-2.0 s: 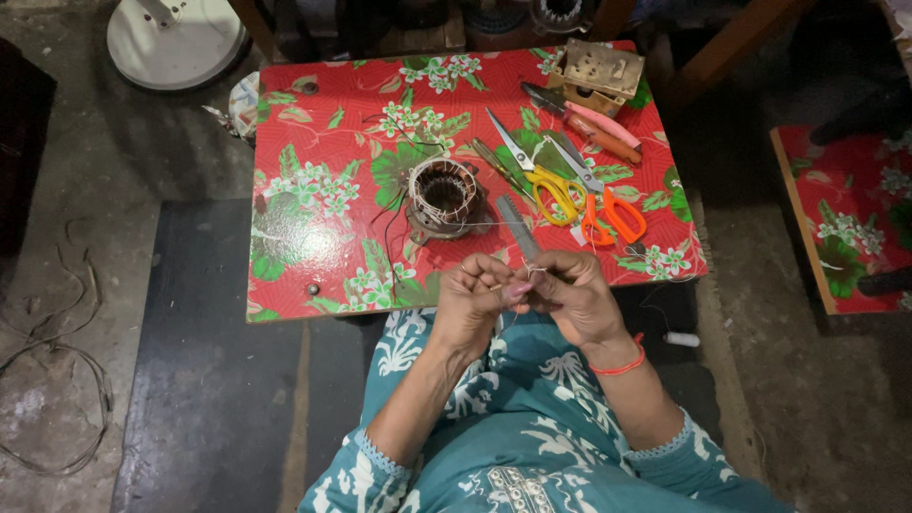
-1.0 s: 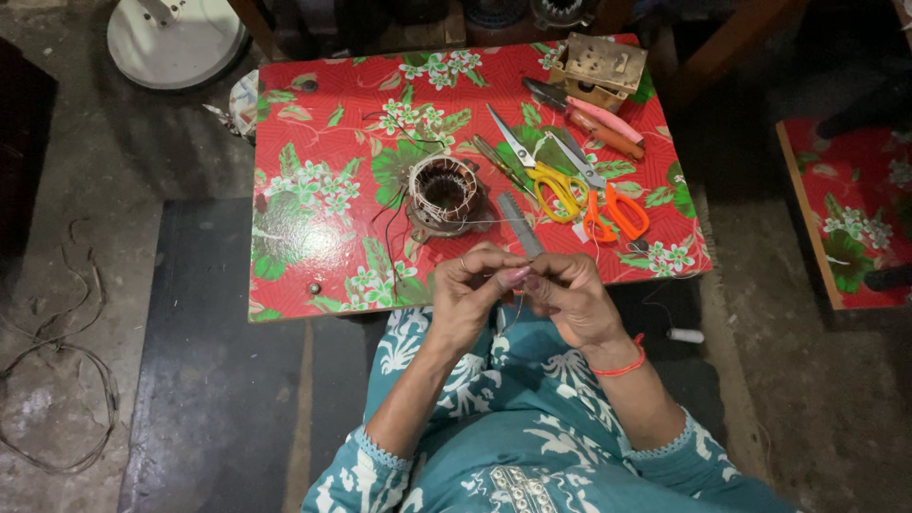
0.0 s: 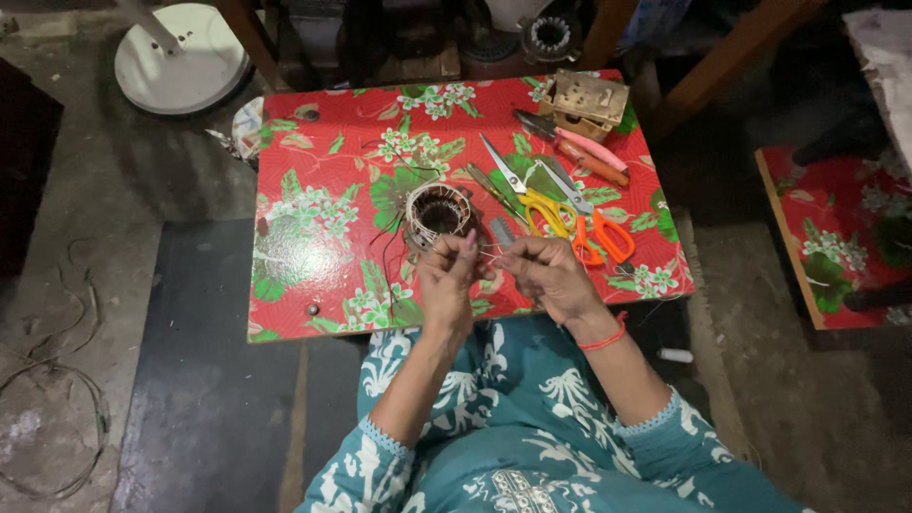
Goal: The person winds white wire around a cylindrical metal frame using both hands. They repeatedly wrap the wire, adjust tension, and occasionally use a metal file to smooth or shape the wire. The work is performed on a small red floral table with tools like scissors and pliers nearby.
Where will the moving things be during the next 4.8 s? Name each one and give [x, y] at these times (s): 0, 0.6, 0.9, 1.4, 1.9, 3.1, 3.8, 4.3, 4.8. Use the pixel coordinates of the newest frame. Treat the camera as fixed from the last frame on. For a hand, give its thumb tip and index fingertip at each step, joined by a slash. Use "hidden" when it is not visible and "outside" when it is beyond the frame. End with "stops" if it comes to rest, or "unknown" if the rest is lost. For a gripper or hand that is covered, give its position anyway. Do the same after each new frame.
white binding thread: [487, 252] [471, 242] [469, 240] [491, 237] [489, 228] [494, 244] [499, 240] stops
left hand: [470, 238]/[473, 250] [457, 227]/[457, 237] [452, 210]/[460, 221] [488, 244]/[486, 246] [499, 252]/[492, 249] [484, 244]/[480, 237] [489, 240]/[492, 239] [499, 237]/[503, 249] [497, 238]/[500, 250]
right hand: [508, 259]/[505, 266] [483, 252]/[489, 253] [481, 253]/[489, 254] [496, 230]/[501, 237] [484, 210]/[486, 203] [498, 255]/[504, 229] [501, 247]/[511, 236] [517, 242]/[528, 228] [509, 248]/[512, 237]

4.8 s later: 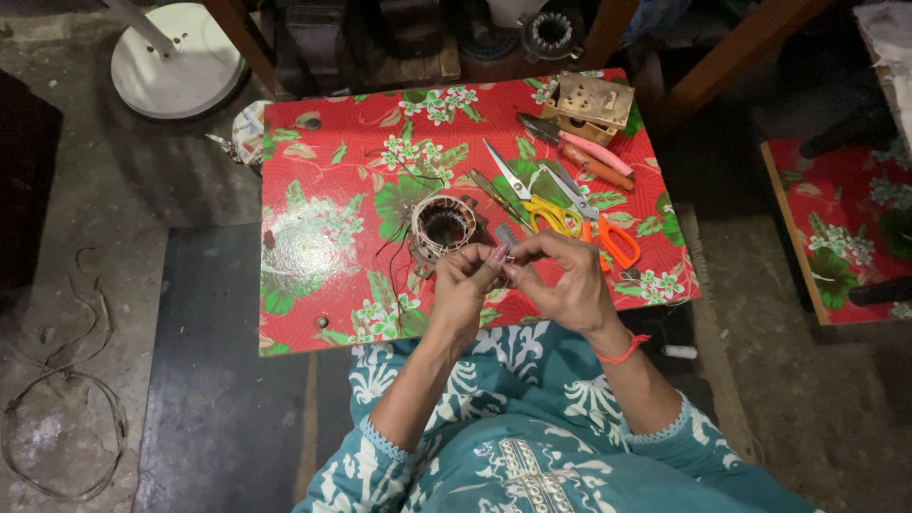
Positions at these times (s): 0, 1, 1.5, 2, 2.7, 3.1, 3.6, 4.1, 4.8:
white binding thread: [507, 261] [509, 273] [514, 274] [510, 281] [614, 238] [578, 263] [643, 242] [622, 261] [610, 290]
orange-handled scissors: [594, 222] [594, 222] [594, 222] [594, 222] [594, 222] [594, 222] [594, 222] [594, 222] [581, 235]
left hand: [500, 253]/[504, 265] [464, 251]/[461, 262] [519, 341]/[527, 323] [512, 349]/[513, 331] [554, 279]/[545, 287] [576, 244]/[576, 240] [565, 244]/[567, 232] [591, 238]/[606, 223] [582, 248]/[596, 225]
right hand: [513, 267]/[516, 256] [547, 272]/[545, 281] [537, 263]/[529, 272] [519, 282]/[506, 306] [696, 170]/[675, 191] [586, 261]/[575, 269] [686, 212]/[681, 234] [648, 254]/[639, 274] [619, 307]/[621, 327]

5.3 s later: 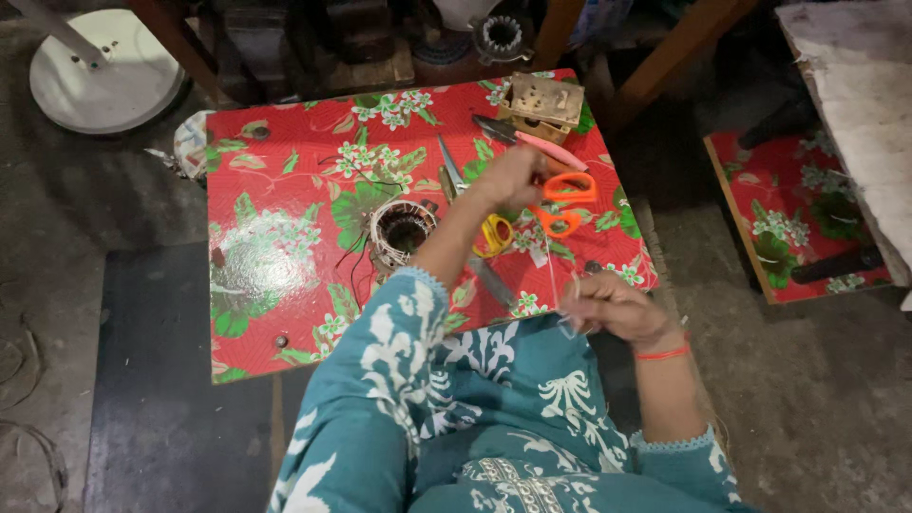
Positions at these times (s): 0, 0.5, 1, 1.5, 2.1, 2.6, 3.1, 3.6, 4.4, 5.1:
white binding thread: [559, 288] [672, 309] [566, 281] [459, 299] [432, 277] [424, 258] [414, 275] [421, 286] [409, 294] [514, 292]
orange-handled scissors: [534, 197] [515, 185] [502, 199] stops
left hand: [536, 197]/[544, 183] [513, 181]/[517, 172] [368, 241]/[364, 224] [396, 283]/[402, 246] [404, 279]/[412, 258] [410, 276]/[411, 262] [403, 277]/[406, 256] [396, 276]/[402, 261] [402, 267]/[409, 263] [404, 266]/[406, 259]
right hand: [583, 300]/[577, 310] [742, 295]/[720, 307] [565, 253]/[570, 251] [411, 305]/[438, 284] [430, 277]/[433, 286] [415, 219]/[418, 232] [385, 250]/[395, 267] [405, 266]/[415, 279] [366, 322]/[376, 315] [526, 255]/[534, 248]

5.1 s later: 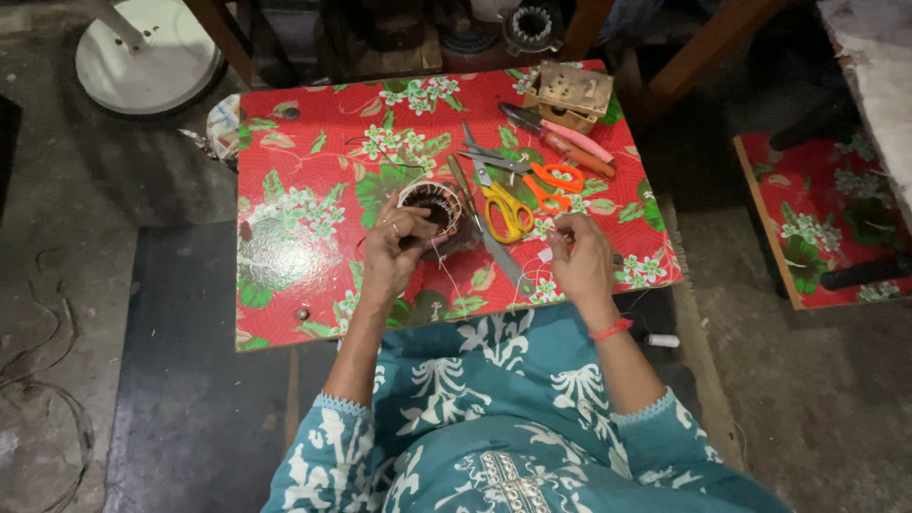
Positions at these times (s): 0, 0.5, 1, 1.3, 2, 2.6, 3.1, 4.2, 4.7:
white binding thread: [534, 271] [533, 269] [501, 275] [461, 283] [449, 272] [445, 268] [445, 265] [457, 273] [445, 262]
right hand: [548, 234]/[555, 228] [546, 247]/[556, 250] [508, 250]/[511, 243] [471, 260]/[484, 265] [465, 262]/[479, 270] [455, 265]/[467, 273] [453, 271]/[460, 276] [478, 244]/[486, 244] [436, 229]/[443, 223]

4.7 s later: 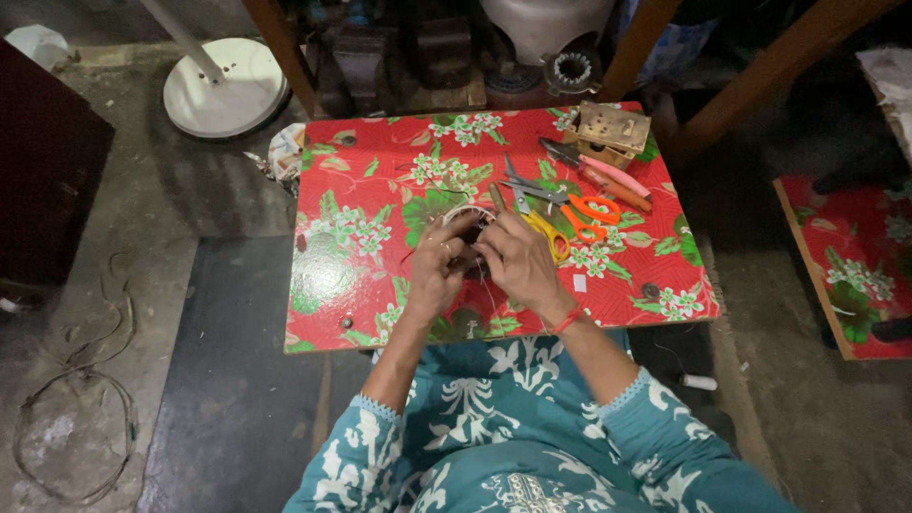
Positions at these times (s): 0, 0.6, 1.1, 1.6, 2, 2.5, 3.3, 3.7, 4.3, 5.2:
white binding thread: [486, 278] [495, 273] [500, 282] [493, 289] [487, 275] [478, 261] [480, 269] [482, 267] [483, 268] [495, 240]
right hand: [480, 246]/[487, 241] [504, 256]/[514, 261] [529, 281]/[537, 285] [512, 284]/[520, 289] [497, 273]/[508, 278] [484, 263]/[490, 256] [478, 251]/[479, 241] [470, 235]/[472, 227] [460, 248]/[466, 234] [519, 181]/[519, 179]

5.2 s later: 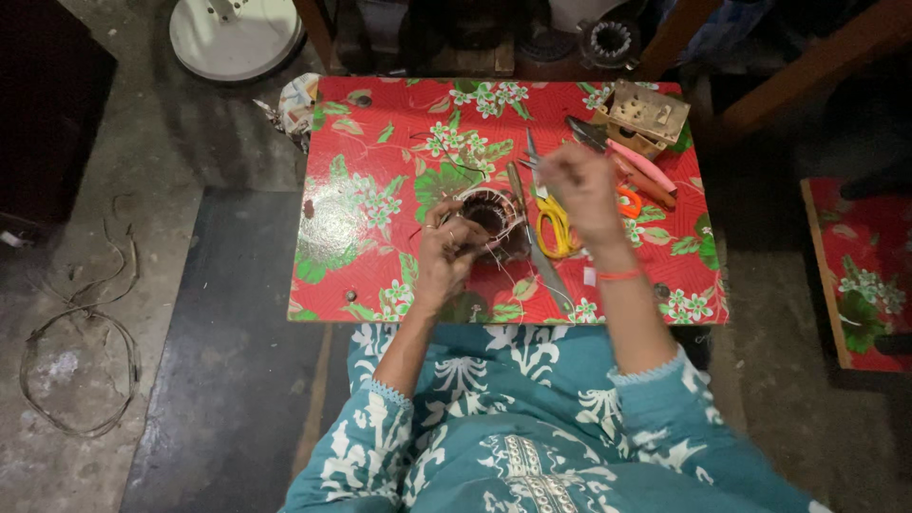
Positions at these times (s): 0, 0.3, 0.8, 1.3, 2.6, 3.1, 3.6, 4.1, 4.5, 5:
white binding thread: [513, 231] [602, 217] [522, 252] [507, 258] [542, 263] [697, 304] [559, 254] [524, 263] [525, 268] [539, 253]
right hand: [545, 171]/[545, 169] [787, 176]/[784, 182] [547, 232]/[545, 232] [524, 246]/[519, 248] [552, 262]/[534, 254] [786, 324]/[757, 302] [596, 247]/[597, 239] [528, 282]/[542, 250] [554, 302]/[545, 295] [570, 267]/[574, 248]

